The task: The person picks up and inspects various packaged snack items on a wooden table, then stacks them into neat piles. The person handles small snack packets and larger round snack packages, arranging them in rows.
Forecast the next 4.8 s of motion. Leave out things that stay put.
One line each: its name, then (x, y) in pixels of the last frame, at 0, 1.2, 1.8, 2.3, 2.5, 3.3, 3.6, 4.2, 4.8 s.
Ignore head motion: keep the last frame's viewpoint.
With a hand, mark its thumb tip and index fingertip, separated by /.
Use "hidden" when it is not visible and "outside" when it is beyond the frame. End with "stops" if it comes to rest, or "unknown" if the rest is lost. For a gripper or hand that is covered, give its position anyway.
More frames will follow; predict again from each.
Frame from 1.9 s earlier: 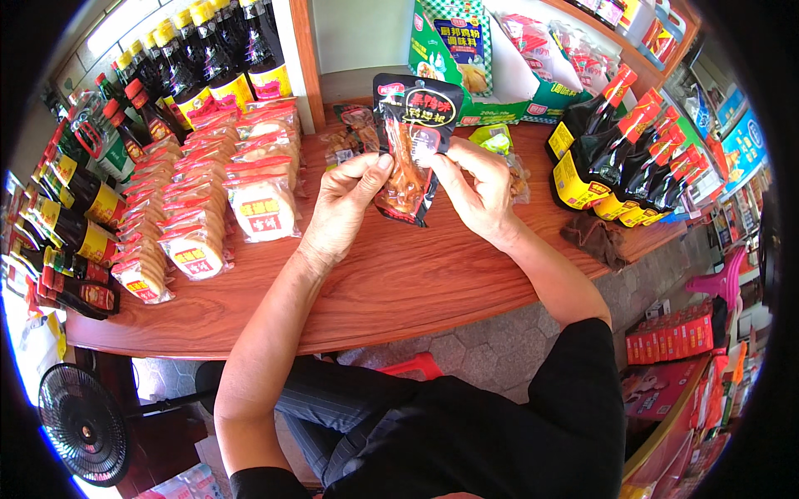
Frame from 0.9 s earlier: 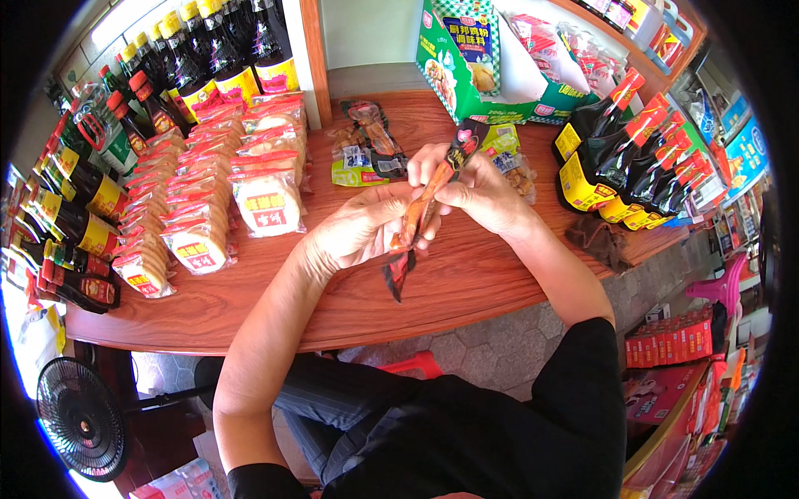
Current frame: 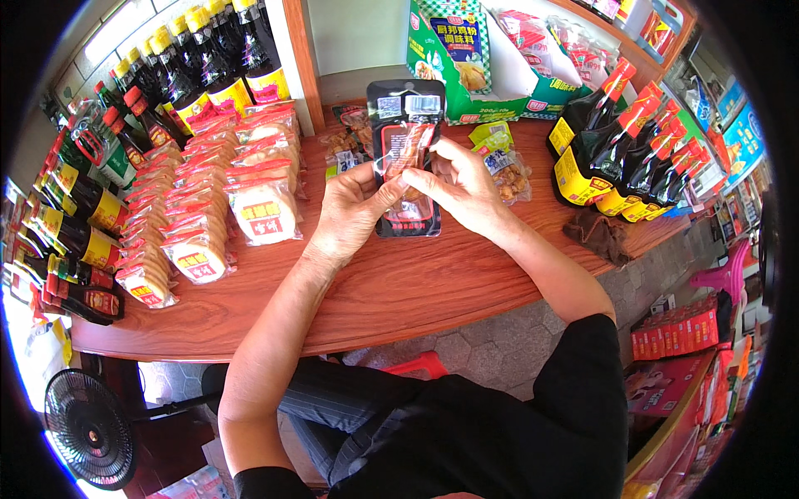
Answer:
black vacuum-packed meat snack packet: (407, 158) (530, 132) (543, 162) stops
black vacuum-packed meat snack packet: (356, 125) (356, 125) (356, 125) (365, 130) (390, 111) (395, 135) (401, 130) (442, 141) (434, 116)
left hand: (405, 182)/(410, 167) (380, 194)/(381, 163) (369, 182)/(373, 175) (361, 163)/(366, 154) (365, 163)/(370, 153) (358, 147)/(365, 143) (357, 147)/(363, 139) (402, 180)/(407, 166) (403, 181)/(406, 169)
right hand: (408, 171)/(402, 152) (536, 130)/(533, 104) (402, 187)/(401, 179) (385, 173)/(380, 149) (425, 114)/(418, 107) (472, 99)/(449, 102) (508, 89)/(463, 97) (475, 100)/(460, 100) (416, 145)/(425, 111)

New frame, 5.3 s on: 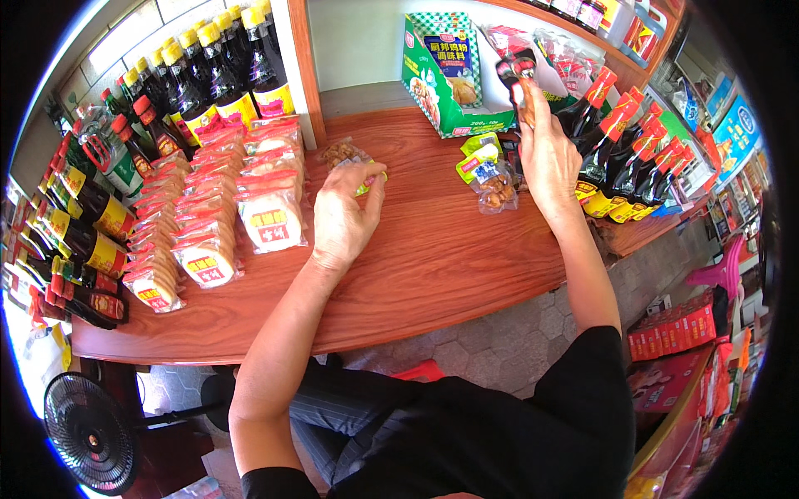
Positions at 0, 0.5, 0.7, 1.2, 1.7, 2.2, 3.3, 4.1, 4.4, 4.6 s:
black vacuum-packed meat snack packet: (521, 90) (520, 145) (522, 150) (529, 167) stops
yellow-topped clear snack packet: (351, 160) (351, 160) (351, 160) (376, 175) (413, 164) (394, 161) (404, 149) (409, 151) stops
left hand: (380, 181)/(379, 167) (370, 206)/(358, 169) (379, 213)/(371, 183) (362, 173)/(366, 162) (390, 185)/(375, 144) (401, 191)/(400, 165) (386, 171)/(396, 170) (409, 197)/(415, 185) stops
right hand: (525, 124)/(537, 82) (525, 161)/(530, 143) (498, 158)/(506, 138) (388, 178)/(398, 163) (397, 146)/(401, 147) (411, 151)/(408, 152) (430, 133)/(431, 136) (433, 132)/(427, 132) (437, 123)/(429, 118) (438, 125)/(429, 118)

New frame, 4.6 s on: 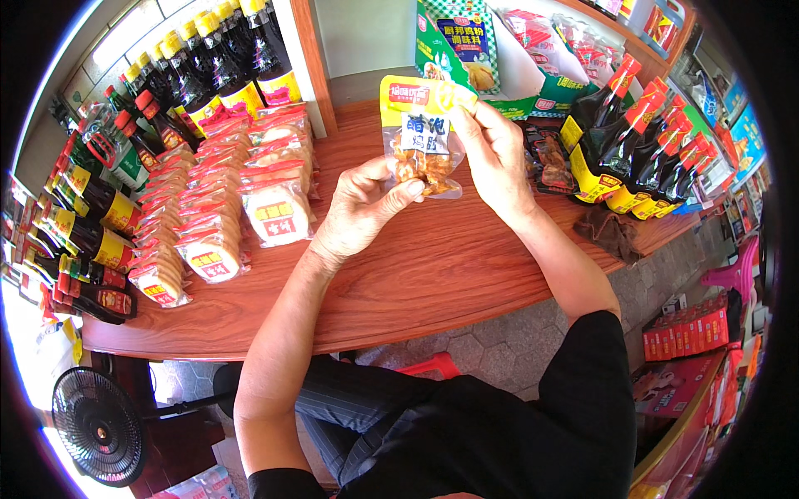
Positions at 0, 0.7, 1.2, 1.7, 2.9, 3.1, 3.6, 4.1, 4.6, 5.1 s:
yellow-topped clear snack packet: (423, 136) (413, 127) (410, 167) (409, 147) (527, 136) (517, 144) stops
left hand: (421, 190)/(430, 171) (373, 156)/(395, 156) (385, 178)/(432, 197) (406, 174)/(412, 165) (418, 188)/(420, 167) (426, 201)/(430, 178) (370, 153)/(369, 139) (345, 141)/(343, 127) (360, 150)/(362, 134) (380, 175)/(385, 155)
right hand: (452, 111)/(442, 103) (452, 132)/(435, 126) (425, 181)/(404, 147) (420, 142)/(412, 127) (540, 134)/(541, 107) (535, 145)/(531, 128) (401, 162)/(401, 150) (371, 228)/(370, 221) (370, 227)/(372, 220) (372, 220)/(370, 209)

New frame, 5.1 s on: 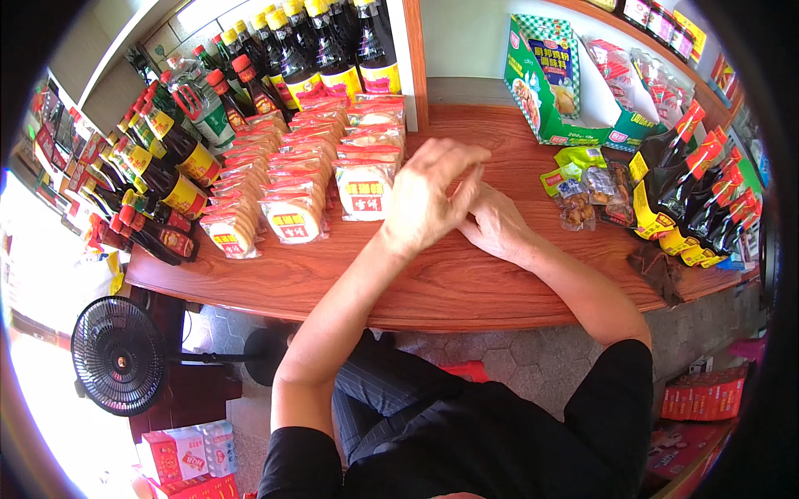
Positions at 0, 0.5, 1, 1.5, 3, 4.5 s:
row of round rice cracker packs: (371, 157) (371, 157) (371, 157) (372, 162) (547, 176) (521, 165)
row of round rice cracker packs: (305, 170) (305, 170) (305, 170) (305, 170) (305, 170) (320, 174)
left hand: (472, 174)/(480, 158) (377, 243)/(357, 199) (385, 232)/(331, 188) (385, 215)/(328, 177) (569, 223)/(512, 165) (318, 220)/(266, 194)
right hand: (452, 215)/(452, 205) (448, 188)/(448, 169) (348, 105)/(370, 87) (343, 113)/(374, 111) (524, 126)/(527, 109) (289, 125)/(309, 105)

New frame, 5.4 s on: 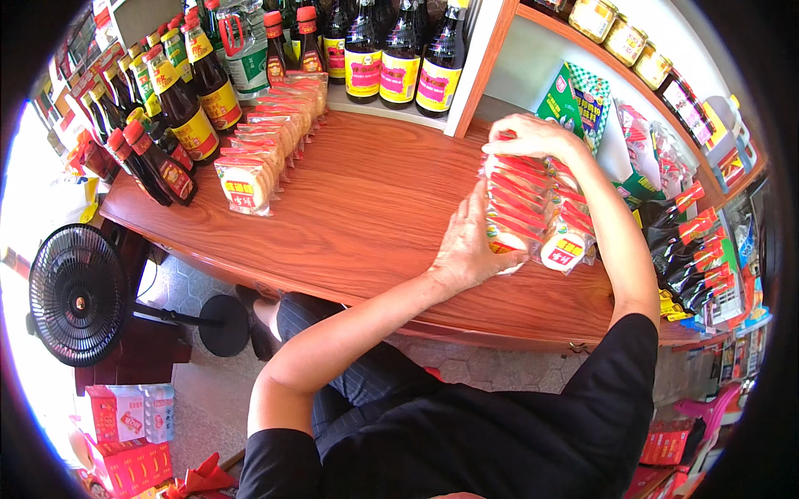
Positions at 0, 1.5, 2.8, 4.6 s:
row of round rice cracker packs: (516, 200) (532, 203) stops
row of round rice cracker packs: (271, 143) (274, 147) (465, 191) (478, 187)
left hand: (524, 257)/(481, 179) (248, 200)/(209, 155) (447, 265)/(435, 158) (506, 464)/(582, 427)
right hand: (488, 151)/(507, 150) (289, 79)/(311, 66) (473, 111)/(483, 121) unknown

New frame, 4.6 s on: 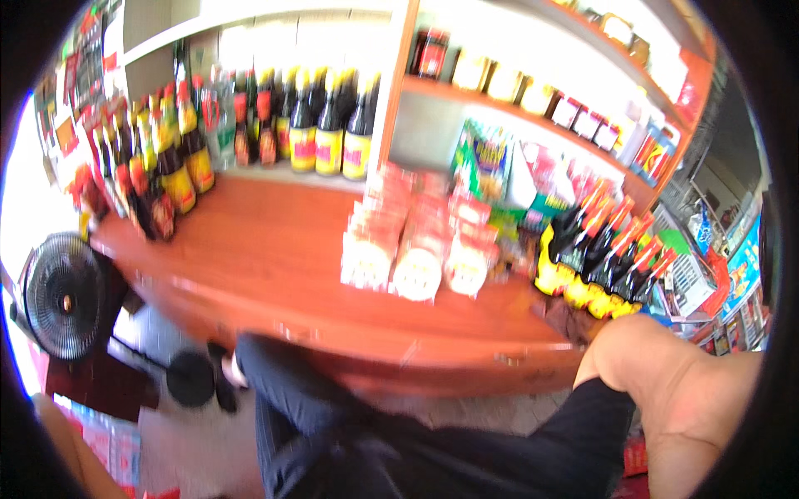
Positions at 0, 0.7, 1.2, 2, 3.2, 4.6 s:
left hand: (362, 384)/(381, 308) (203, 281)/(191, 233) (124, 304)/(105, 270) (270, 120)/(249, 111) (249, 127)/(227, 120) (312, 203)/(312, 197)

